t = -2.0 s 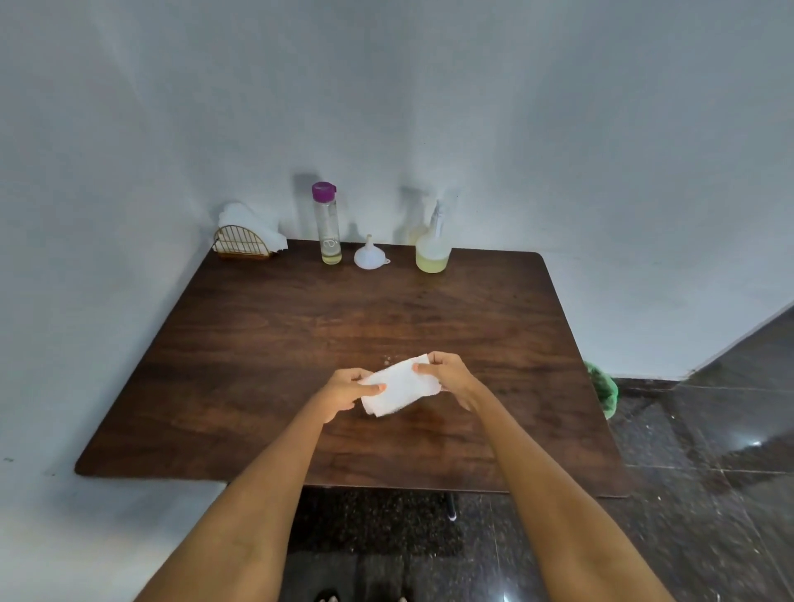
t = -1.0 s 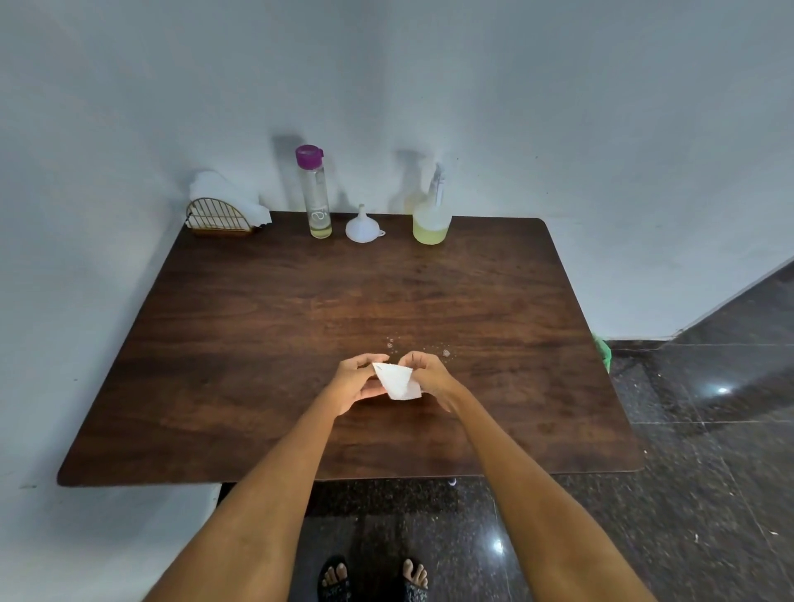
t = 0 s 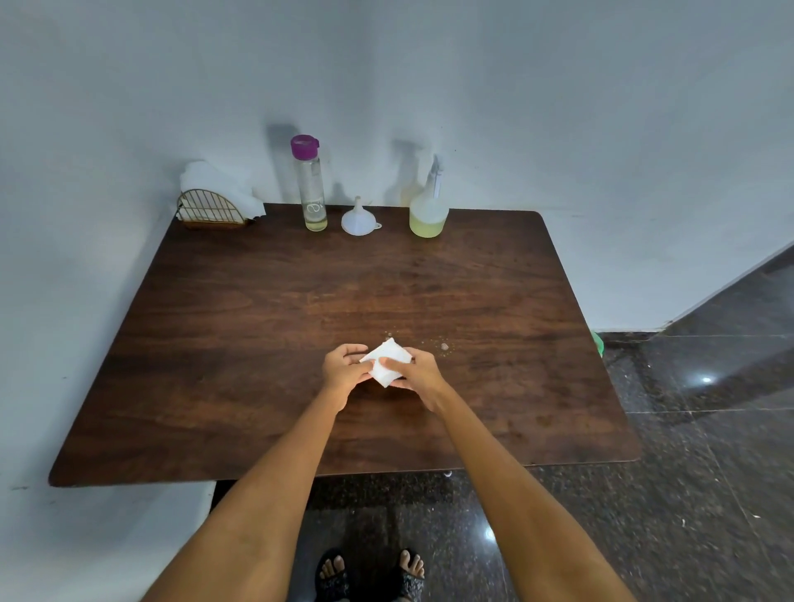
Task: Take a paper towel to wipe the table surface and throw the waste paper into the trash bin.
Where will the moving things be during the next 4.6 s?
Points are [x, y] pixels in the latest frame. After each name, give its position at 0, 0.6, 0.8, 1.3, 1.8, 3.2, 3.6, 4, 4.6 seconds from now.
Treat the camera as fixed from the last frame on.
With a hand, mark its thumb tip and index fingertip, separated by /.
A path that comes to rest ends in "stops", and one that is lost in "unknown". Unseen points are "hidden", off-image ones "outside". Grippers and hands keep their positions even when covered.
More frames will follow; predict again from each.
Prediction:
white paper towel: [386, 361] [427, 341] [398, 339] [396, 337] [424, 315] [383, 384] [547, 414] [582, 398] [530, 345]
left hand: [371, 366]/[364, 353] [326, 345]/[332, 330] [326, 343]/[330, 329] [322, 341]/[326, 330] [303, 348]/[308, 336] [318, 379]/[324, 360] [373, 389]/[381, 371] [391, 379]/[397, 363] [378, 363]/[379, 350]
right hand: [383, 359]/[385, 357] [423, 359]/[425, 336] [388, 355]/[396, 336] [395, 353]/[391, 338] [421, 320]/[414, 322] [387, 418]/[380, 417] [534, 421]/[531, 417] [579, 410]/[569, 401] [534, 361]/[526, 353]

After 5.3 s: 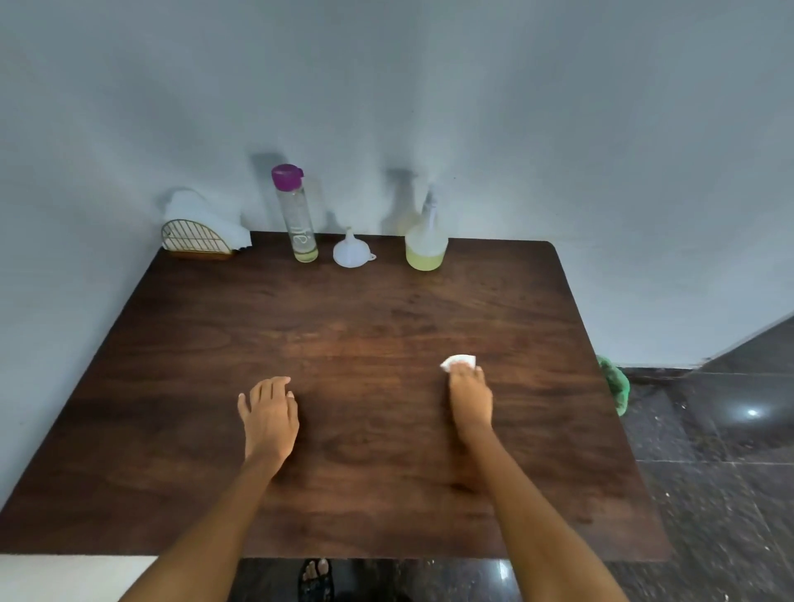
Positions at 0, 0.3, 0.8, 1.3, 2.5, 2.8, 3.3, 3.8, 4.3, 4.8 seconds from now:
white paper towel: [459, 362] [318, 368] [433, 316] [366, 362] [398, 468] [413, 464] [368, 448] [436, 428] [303, 351] [279, 325]
left hand: [284, 397]/[285, 387] [258, 376]/[262, 368] [241, 364]/[246, 355] [245, 374]/[252, 365] [283, 476]/[289, 460] [285, 469]/[291, 452] [259, 474]/[267, 452] [237, 445]/[245, 423] [217, 380]/[224, 362] [237, 359]/[246, 343]
right hand: [459, 388]/[454, 383] [314, 407]/[302, 418] [425, 329]/[422, 320] [369, 385]/[362, 361] [414, 473]/[404, 463] [411, 485]/[407, 474] [363, 468]/[362, 452] [440, 436]/[439, 437] [298, 364]/[301, 357] [288, 338]/[286, 340]

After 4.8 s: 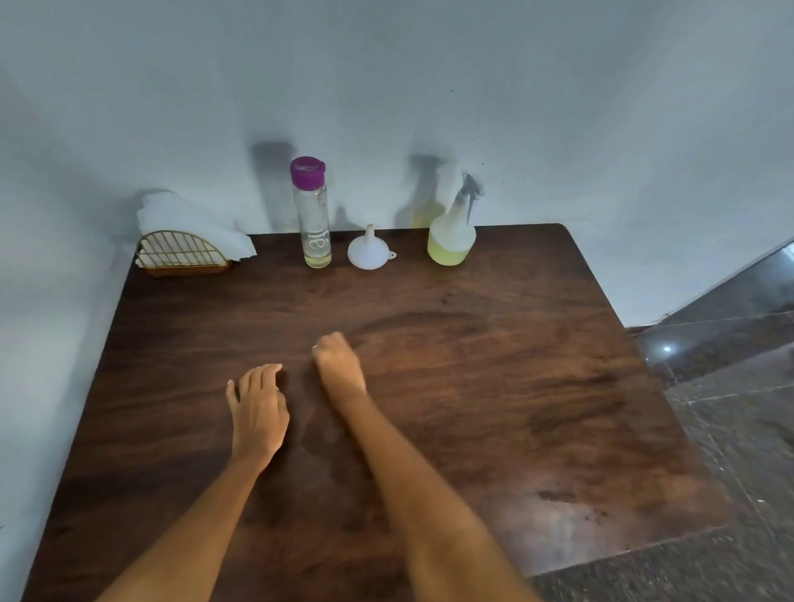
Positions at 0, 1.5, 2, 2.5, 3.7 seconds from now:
white paper towel: [315, 348] [449, 526] [365, 538] [472, 480] [661, 362]
left hand: [271, 394]/[276, 373] [390, 555]/[390, 523] [340, 545]/[339, 513] [425, 456]/[427, 430] [602, 339]/[594, 325]
right hand: [330, 362]/[325, 363] [460, 564]/[463, 565] [386, 587]/[395, 592] [482, 503]/[485, 519] [666, 374]/[658, 369]

